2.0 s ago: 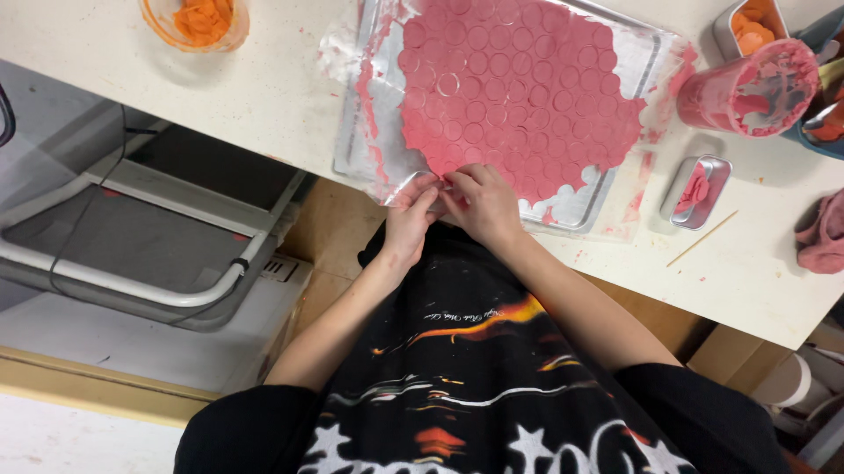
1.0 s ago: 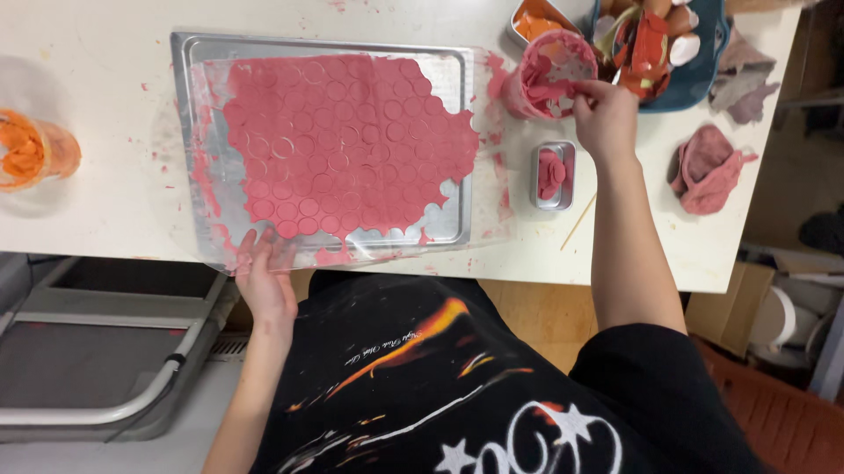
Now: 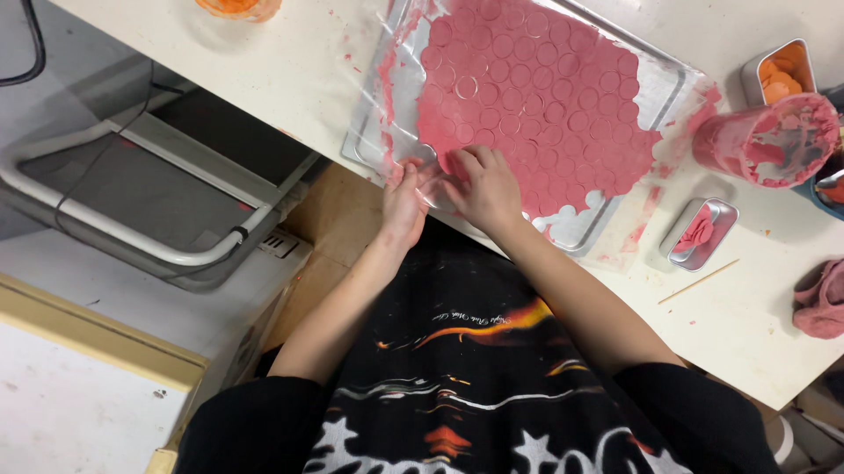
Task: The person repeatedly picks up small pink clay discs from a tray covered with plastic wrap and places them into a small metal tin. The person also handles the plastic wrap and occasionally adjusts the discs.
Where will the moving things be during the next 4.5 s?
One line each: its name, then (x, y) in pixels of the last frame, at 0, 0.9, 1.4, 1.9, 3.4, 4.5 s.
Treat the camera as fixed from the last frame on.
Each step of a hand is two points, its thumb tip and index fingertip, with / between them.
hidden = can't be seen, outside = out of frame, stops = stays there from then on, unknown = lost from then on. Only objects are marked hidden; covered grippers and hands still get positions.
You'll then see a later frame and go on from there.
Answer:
plastic wrap with pink clay sheet: (530, 108) (533, 106) (518, 108) (543, 126) stops
small pink clay disc: (450, 163) (525, 182) (640, 210) (662, 248) (671, 244) (707, 223)
small pink clay trimming: hidden hidden hidden (641, 239) (633, 220) (506, 195)
left hand: (411, 163)/(421, 159) (411, 168)/(424, 163) (406, 195)/(406, 185) (632, 242)/(634, 234) (653, 233)/(646, 214) (507, 175)/(513, 185)
right hand: (444, 185)/(453, 155) (534, 168)/(525, 174) (646, 211)/(641, 211) (663, 244)/(659, 239) (663, 262)/(659, 239) (712, 232)/(705, 229)

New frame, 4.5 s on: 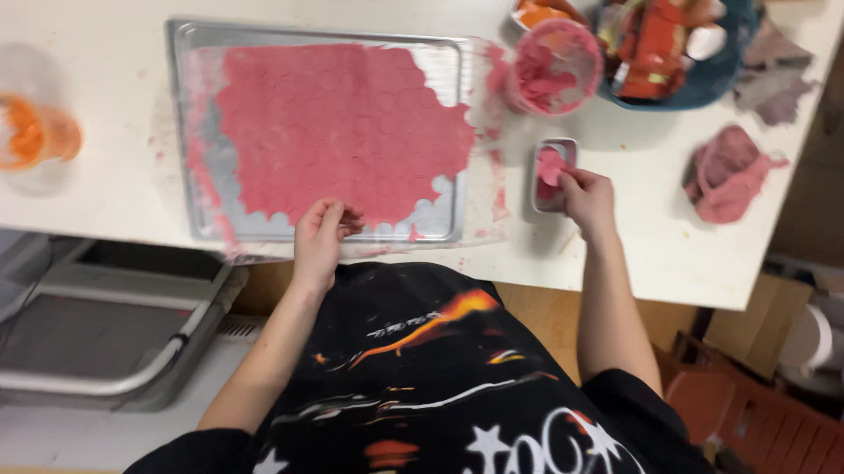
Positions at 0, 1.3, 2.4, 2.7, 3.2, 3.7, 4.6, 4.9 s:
plastic wrap with pink clay sheet: (343, 137) (343, 137) (343, 137) (343, 137) (366, 161) (350, 150) (356, 141) (349, 138)
small pink clay disc: (553, 171) (587, 183) hidden hidden hidden hidden hidden hidden
small pink clay trimming: (348, 219) (537, 80) hidden hidden hidden hidden hidden hidden
left hand: (339, 202)/(352, 207) (537, 83)/(536, 79) (227, 132)/(175, 102) (219, 121)/(201, 117) (255, 80)/(264, 82) (251, 78)/(263, 86) (222, 78)/(251, 85) (138, 91)/(236, 110)
right hand: (564, 177)/(560, 176) (567, 267)/(563, 259) (395, 217)/(396, 206) (391, 231)/(395, 220) (343, 191)/(345, 182) (304, 135)/(302, 131) (322, 161)/(318, 156) (339, 180)/(336, 175)

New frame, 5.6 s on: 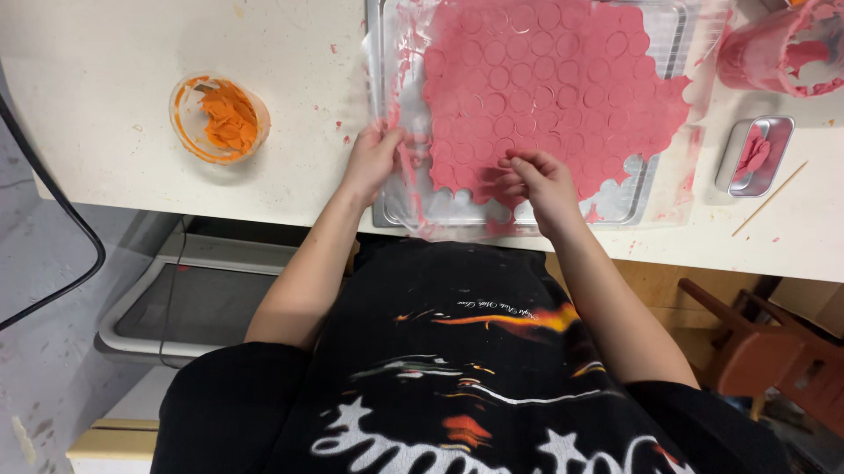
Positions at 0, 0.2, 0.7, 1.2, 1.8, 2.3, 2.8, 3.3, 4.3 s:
plastic wrap with pink clay sheet: (546, 105) (545, 100) (550, 107) (547, 100) (546, 107) (547, 114) (515, 103) (522, 107) (522, 107)
small pink clay disc: hidden hidden (457, 181) (457, 181) (477, 166) (576, 167) (760, 156) (843, 63) (806, 165)
left hand: (401, 130)/(405, 129) (415, 126)/(408, 134) (415, 174)/(403, 154) (423, 184)/(428, 189) (436, 185)/(426, 196) (438, 186)/(435, 195) (389, 177)/(390, 166) (362, 190)/(360, 183) (383, 181)/(356, 176)
right hand: (518, 161)/(510, 154) (523, 161)/(515, 154) (521, 178)/(513, 170) (478, 176)/(476, 164) (480, 170)/(478, 164) (584, 160)/(577, 158) (767, 150)/(764, 144) outside (798, 166)/(790, 160)

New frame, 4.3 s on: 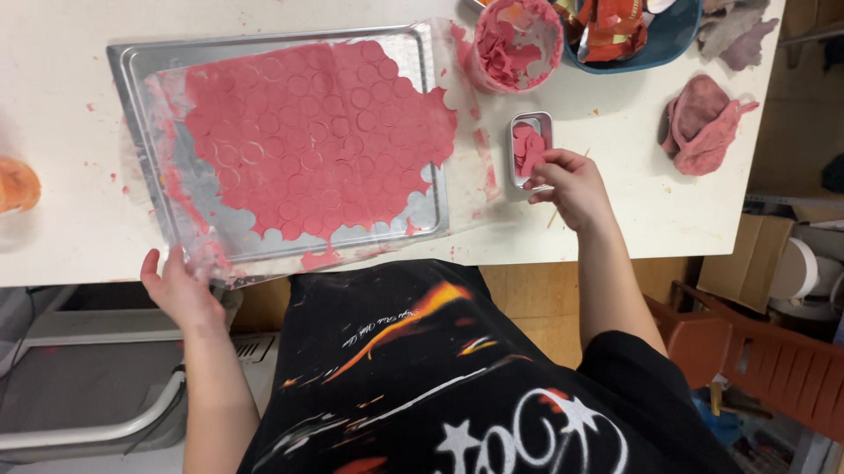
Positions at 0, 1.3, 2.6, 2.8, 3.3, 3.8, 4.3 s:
small pink clay disc: (535, 165) (461, 225) (523, 175) (543, 153) (569, 152) (569, 152) hidden
small pink clay trimming: hidden (433, 227) (431, 209) (457, 154) (509, 69) hidden hidden
left hand: (176, 250)/(155, 249) (432, 223)/(439, 227) (433, 206)/(436, 205) (455, 158)/(444, 152) (510, 69)/(494, 56) (481, 101)/(476, 92) (236, 254)/(199, 265)
right hand: (539, 166)/(534, 160) (469, 227)/(462, 216) (527, 173)/(526, 168) (544, 161)/(546, 156) (569, 172)/(577, 161) (562, 173)/(566, 162) (457, 187)/(457, 177)

